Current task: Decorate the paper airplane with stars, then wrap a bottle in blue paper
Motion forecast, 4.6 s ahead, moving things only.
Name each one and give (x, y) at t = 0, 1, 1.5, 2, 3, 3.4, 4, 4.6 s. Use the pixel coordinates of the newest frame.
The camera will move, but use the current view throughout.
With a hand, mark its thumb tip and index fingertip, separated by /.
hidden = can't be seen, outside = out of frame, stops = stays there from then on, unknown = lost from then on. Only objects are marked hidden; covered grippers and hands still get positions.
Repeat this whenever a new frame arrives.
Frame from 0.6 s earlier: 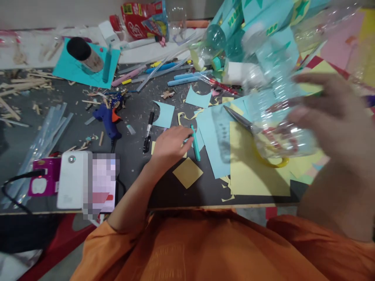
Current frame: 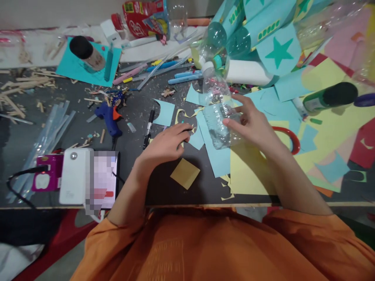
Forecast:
teal marker: (184, 144) (186, 130) (208, 123) (208, 127) (203, 138) (207, 146) (140, 109) (138, 114)
translucent marker cap: (131, 127) (134, 126) (142, 131) (161, 126) (189, 136) (192, 147) hidden hidden
clear plastic bottle with white cap: (220, 109) (234, 110) stops
large light blue paper sheet: (219, 158) (219, 158) (219, 158) (219, 158) (219, 158) (219, 158) (215, 124) (222, 124)
left hand: (179, 145)/(188, 146) (130, 132)/(136, 125) (136, 130)/(140, 127) (159, 128)/(155, 127) (188, 137)/(190, 137) (202, 146)/(194, 148) (133, 114)/(132, 111) (202, 141)/(197, 146)
right hand: (219, 122)/(227, 98) (190, 144)/(183, 139) (213, 133)/(207, 128) (211, 132)/(204, 131) (207, 137)/(201, 142) (206, 142)/(209, 152) (206, 138)/(216, 142) (212, 141)/(221, 145)

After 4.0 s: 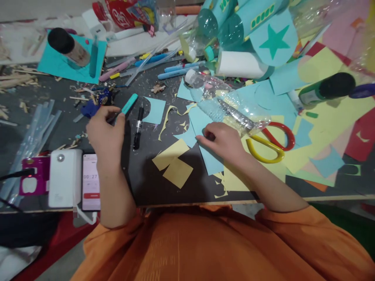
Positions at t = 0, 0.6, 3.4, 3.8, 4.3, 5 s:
large light blue paper sheet: (208, 121) (215, 120) (163, 113) (220, 117) (211, 122) (204, 135)
left hand: (120, 113)/(121, 110) (194, 139)/(189, 144) (93, 114)/(96, 120) (157, 124)/(143, 100) (155, 126)/(162, 118) (151, 123)/(148, 110)
right hand: (199, 136)/(210, 140) (205, 139)/(214, 142) (230, 97)/(218, 88) (297, 107)/(281, 100) (198, 172)/(189, 155) (202, 166)/(199, 170)

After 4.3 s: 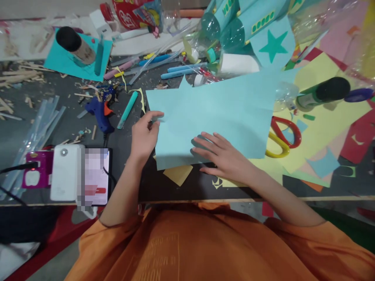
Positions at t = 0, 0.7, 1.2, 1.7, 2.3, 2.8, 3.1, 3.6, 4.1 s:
large light blue paper sheet: (211, 121) (204, 134) (200, 126) (203, 128) stops
left hand: (157, 124)/(164, 117) (153, 121)/(150, 108) (172, 150)/(180, 139) (182, 149)/(183, 134) (183, 150)/(179, 130) (183, 149)/(178, 129) stops
right hand: (198, 170)/(189, 153) (201, 163)/(199, 168) (196, 134)/(199, 141) (195, 125)/(196, 130) stops

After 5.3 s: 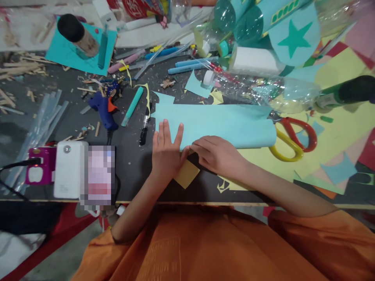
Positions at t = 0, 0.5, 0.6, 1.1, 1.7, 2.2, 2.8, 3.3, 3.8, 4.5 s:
large light blue paper sheet: (212, 126) (212, 126) (212, 126) (210, 127) (207, 124) stops
left hand: (189, 144)/(181, 125) (187, 144)/(181, 125) (187, 144)/(181, 125) (188, 145)/(180, 124) (204, 162)/(206, 150) (199, 163)/(200, 148) (166, 162)/(166, 147) (160, 159)/(159, 149) (206, 163)/(205, 148) (176, 156)/(175, 143)
right hand: (200, 152)/(192, 154) (203, 159)/(193, 152) (208, 160)/(198, 152) (239, 166)/(226, 150) (217, 162)/(213, 148) (221, 157)/(218, 147) (255, 160)/(246, 149) (245, 156)/(240, 147) (213, 158)/(206, 148) (247, 156)/(245, 139)

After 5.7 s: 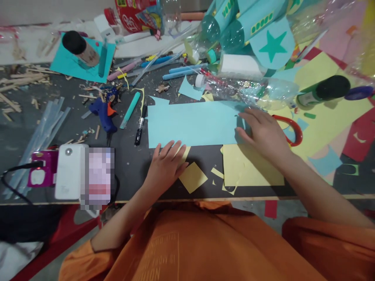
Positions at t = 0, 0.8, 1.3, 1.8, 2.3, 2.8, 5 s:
large light blue paper sheet: (198, 123) (197, 125) (197, 125) (198, 128) (200, 84) (190, 102) (129, 81)
red and yellow scissors: (281, 129) (281, 129) (281, 129) (281, 129) (281, 129) (281, 129) (251, 156)
left hand: (183, 162)/(185, 148) (177, 169)/(181, 156) (176, 166)/(180, 157) (173, 167)/(181, 156) (204, 131)/(185, 106) (168, 118)/(174, 120) (143, 108)/(142, 108)
right hand: (238, 127)/(235, 116) (225, 119)/(227, 101) (217, 118)/(215, 99) (221, 112)/(222, 114) (227, 105)/(235, 110) (225, 109)/(233, 112) (250, 162)/(242, 163)

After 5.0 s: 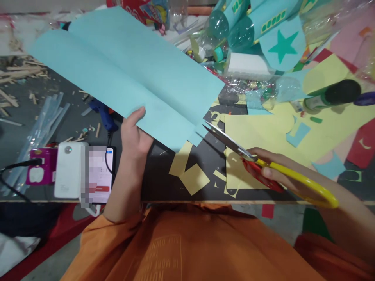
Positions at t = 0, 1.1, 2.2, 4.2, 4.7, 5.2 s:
large light blue paper sheet: (132, 78) (149, 78) (149, 78) hidden (176, 82) (170, 79)
red and yellow scissors: (257, 161) (241, 160) (238, 159) (235, 164) (234, 161) (234, 159)
left hand: (146, 107)/(145, 107) (153, 110)/(146, 108) (154, 110)/(148, 110) unknown
right hand: (256, 167)/(246, 167) (243, 165)/(233, 169) (238, 166)/(227, 168) (248, 180)/(224, 174) (251, 168)/(220, 165) (248, 162)/(224, 169)

